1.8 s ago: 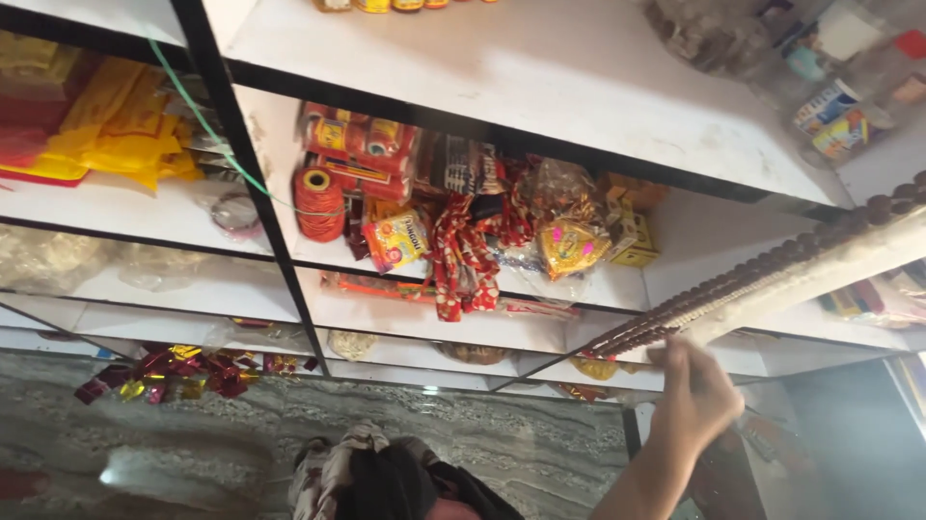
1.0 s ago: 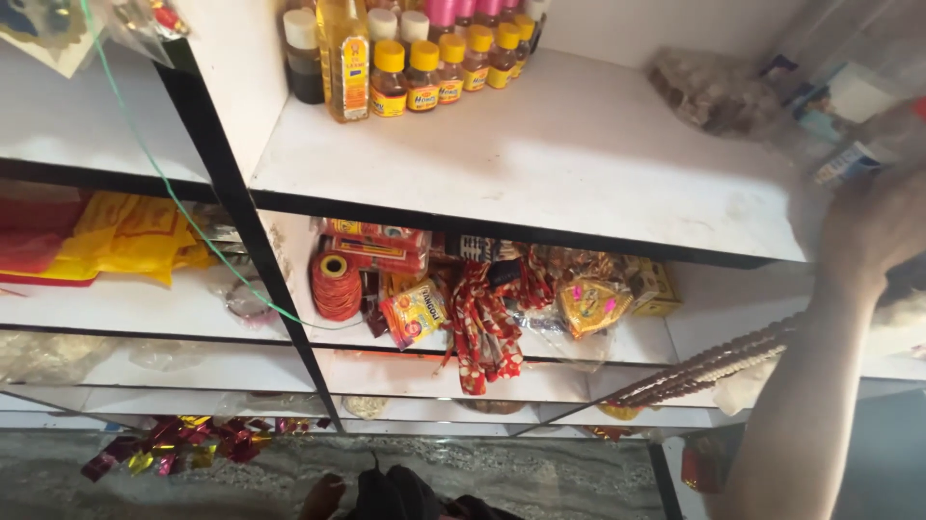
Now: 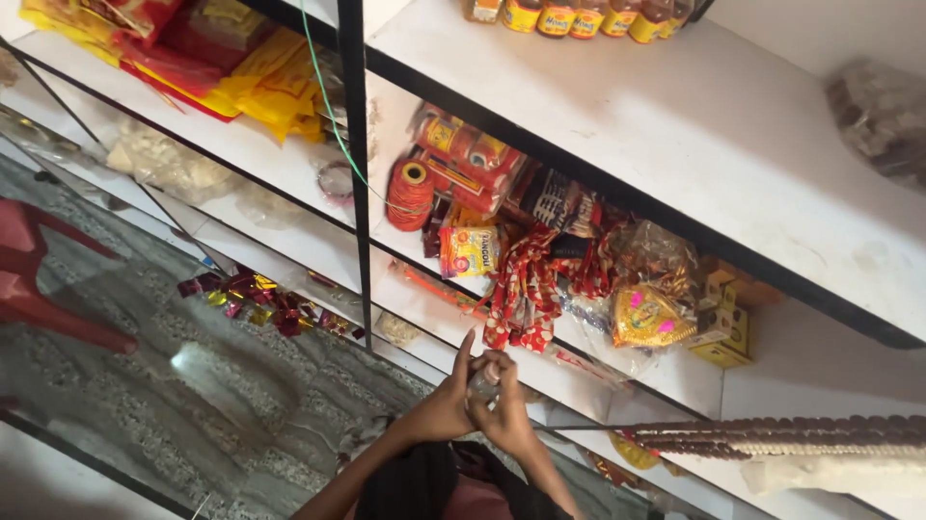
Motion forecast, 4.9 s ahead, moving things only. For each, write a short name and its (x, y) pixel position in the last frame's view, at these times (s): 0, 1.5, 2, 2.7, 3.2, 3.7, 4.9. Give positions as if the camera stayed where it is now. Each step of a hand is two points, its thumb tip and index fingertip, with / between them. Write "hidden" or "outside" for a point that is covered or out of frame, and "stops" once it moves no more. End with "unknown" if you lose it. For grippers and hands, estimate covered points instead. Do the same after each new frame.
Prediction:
small clear bottle with copper cap: (485, 384) (525, 360) (500, 345) (497, 339) (498, 334) (553, 361) hidden
red floral cloth with navy patch: (535, 274) (533, 330) (536, 337) (553, 342) (541, 329) (584, 377) (584, 369)
clear packet of gold ornaments with pink spots: (648, 300) (648, 300) (616, 319) (652, 268) (580, 193) stops
left hand: (495, 422)/(467, 333) (529, 390)/(532, 321) (526, 363)/(517, 331) (524, 359)/(513, 326) (526, 351)/(515, 319) (568, 388)/(576, 347) (572, 378)/(573, 302)
right hand: (474, 395)/(492, 357) (571, 322)/(583, 305) (591, 332)/(648, 305) (704, 259)/(758, 243) (633, 262)/(644, 255) (602, 358)/(607, 344) (615, 334)/(613, 320)

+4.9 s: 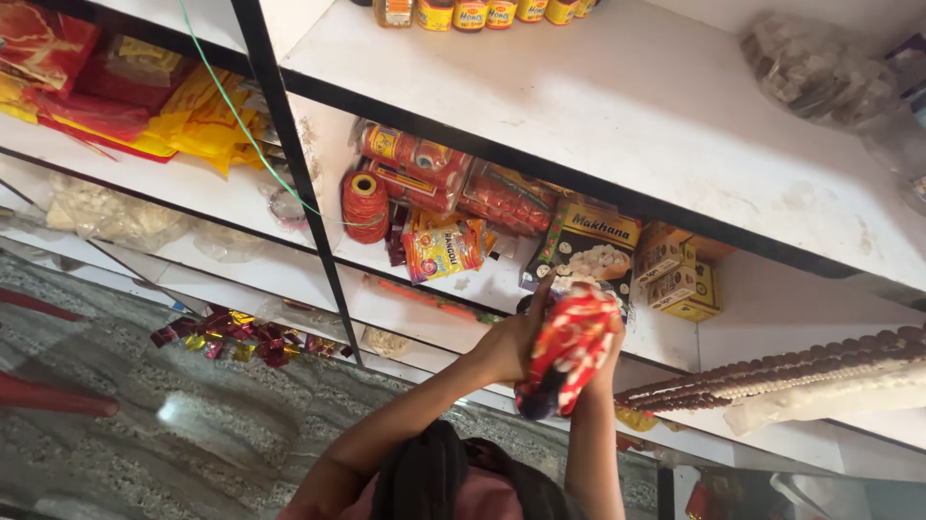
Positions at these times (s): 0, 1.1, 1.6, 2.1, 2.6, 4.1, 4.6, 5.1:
small clear bottle with copper cap: hidden (541, 304) (573, 284) (620, 269) (717, 122) (686, 54) (698, 48) (711, 49)
red floral cloth with navy patch: (569, 350) (627, 341) (540, 352) (598, 374) (730, 307) (724, 184) (737, 179) (734, 197)
left hand: (558, 360)/(549, 285) (547, 334)/(539, 277) (582, 308)/(576, 255) (657, 293)/(651, 274) (773, 139)/(815, 20) (693, 78)/(693, 8) (671, 98)/outside (669, 104)/outside
right hand: (594, 310)/(591, 296) (587, 324)/(576, 304) (580, 331)/(577, 309) (606, 317)/(604, 291) (682, 244)/(679, 219) (740, 43)/outside (820, 32)/(808, 37) (809, 50)/(788, 48)

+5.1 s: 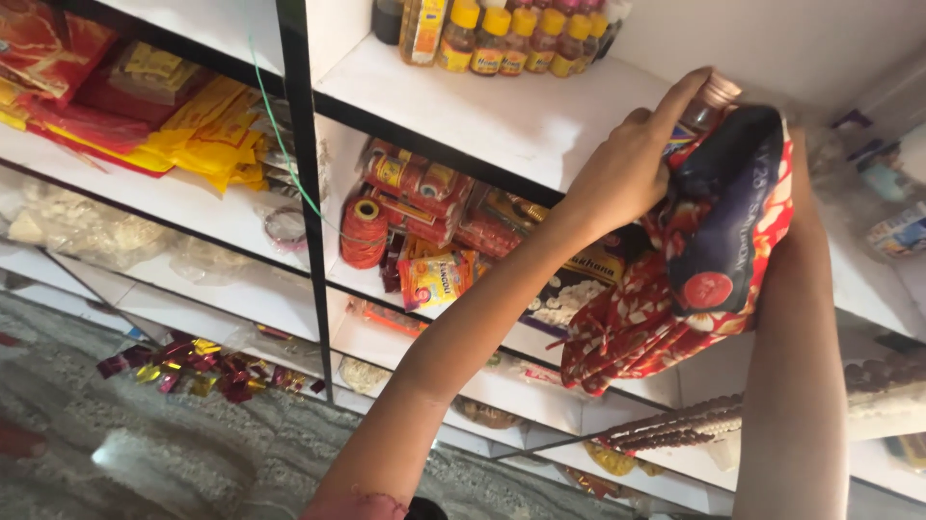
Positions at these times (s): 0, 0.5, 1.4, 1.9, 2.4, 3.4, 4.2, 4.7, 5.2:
small clear bottle with copper cap: (694, 118) (691, 121) (696, 123) (707, 133) (701, 130) (706, 125) (693, 111) (695, 108) (703, 90)
red floral cloth with navy patch: (706, 246) (689, 262) (713, 243) (699, 253) (692, 256) (692, 256) (683, 254) (688, 247) (684, 254)
left hand: (657, 161)/(697, 62) (659, 156)/(691, 64) (669, 156)/(690, 60) (683, 166)/(716, 79) (674, 162)/(702, 68) (673, 163)/(702, 71) (670, 143)/(676, 69) (659, 147)/(680, 68) (654, 144)/(666, 86)
right hand: (766, 126)/(749, 122) (692, 176)/(691, 127) (793, 134)/(833, 87) (766, 129)/(770, 94) (753, 127)/(747, 96) (765, 146)/(762, 113) (750, 160)/(728, 126) (766, 148)/(758, 109) (742, 162)/(714, 131)

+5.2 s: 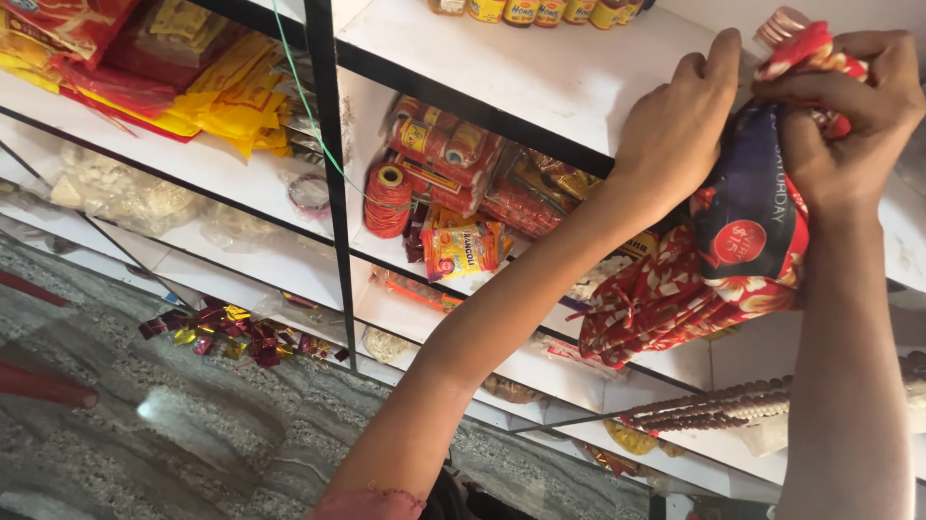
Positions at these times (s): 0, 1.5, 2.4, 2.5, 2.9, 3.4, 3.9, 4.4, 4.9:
small clear bottle with copper cap: (767, 43) (762, 56) (763, 66) (761, 63) (756, 49) (761, 54) stops
left hand: (703, 108)/(722, 40) (710, 107)/(730, 37) (709, 104)/(739, 22) (708, 105)/(732, 23) (705, 112)/outside (704, 113)/(740, 6) stops
right hand: (805, 128)/(775, 93) (805, 133)/(791, 103) (757, 100)/(792, 45) (766, 105)/(781, 81) (762, 117)/(793, 75) (806, 126)/(795, 92) (805, 132)/(794, 91) (805, 133)/(794, 98) (811, 132)/(802, 89)

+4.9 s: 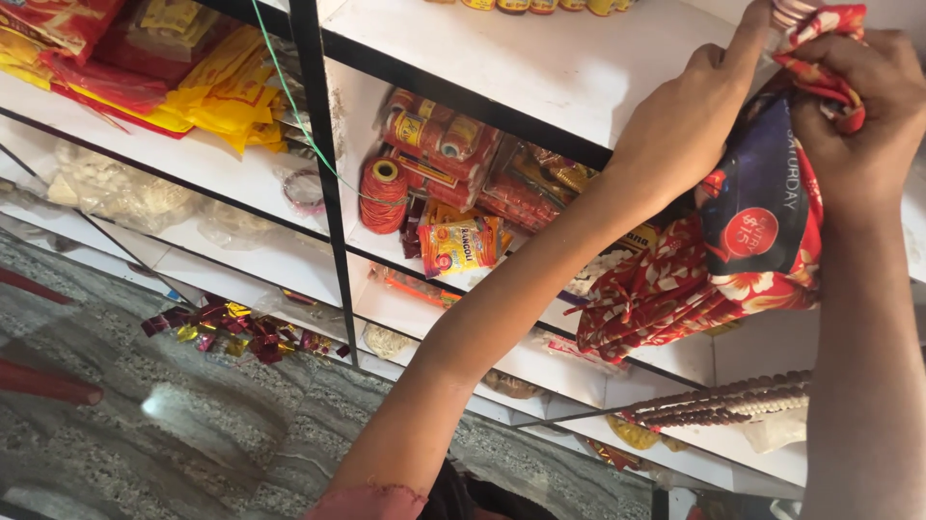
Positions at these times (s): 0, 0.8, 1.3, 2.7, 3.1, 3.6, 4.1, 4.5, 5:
small clear bottle with copper cap: (776, 40) (772, 43) (776, 40) (761, 59) (737, 47) (739, 42) (724, 43) (741, 39) (734, 48)
left hand: (715, 100)/outside (716, 98)/outside (715, 109)/outside (717, 109)/(745, 11) (730, 74)/(711, 8) (765, 60)/(706, 12) (759, 53)/outside (758, 60)/(717, 6) (746, 60)/(721, 17)
right hand: (822, 124)/(813, 80) (807, 120)/(794, 82) (818, 121)/(809, 76) (803, 111)/(814, 71) (753, 103)/(793, 46) (736, 109)/(784, 41) (742, 111)/(756, 78) (727, 116)/(760, 42) (764, 96)/(784, 65)

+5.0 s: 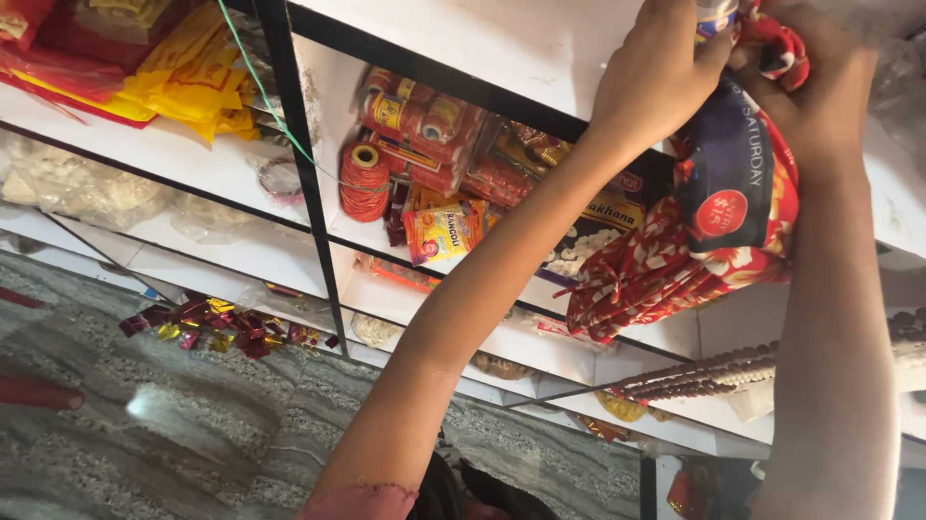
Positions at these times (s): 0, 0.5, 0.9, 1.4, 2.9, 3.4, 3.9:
small clear bottle with copper cap: (715, 20) (726, 8) (725, 13) (726, 17) (741, 33) (731, 37) (718, 14)
left hand: (726, 32)/outside (732, 26)/outside (738, 13)/outside (749, 30)/(702, 5) (713, 63)/outside (706, 74)/outside (734, 35)/outside
right hand: (745, 69)/(764, 36) (727, 63)/(749, 18) (725, 87)/(748, 59) (723, 85)/(762, 24) (780, 79)/(784, 52) (759, 71)/(764, 44) (755, 75)/(758, 39)

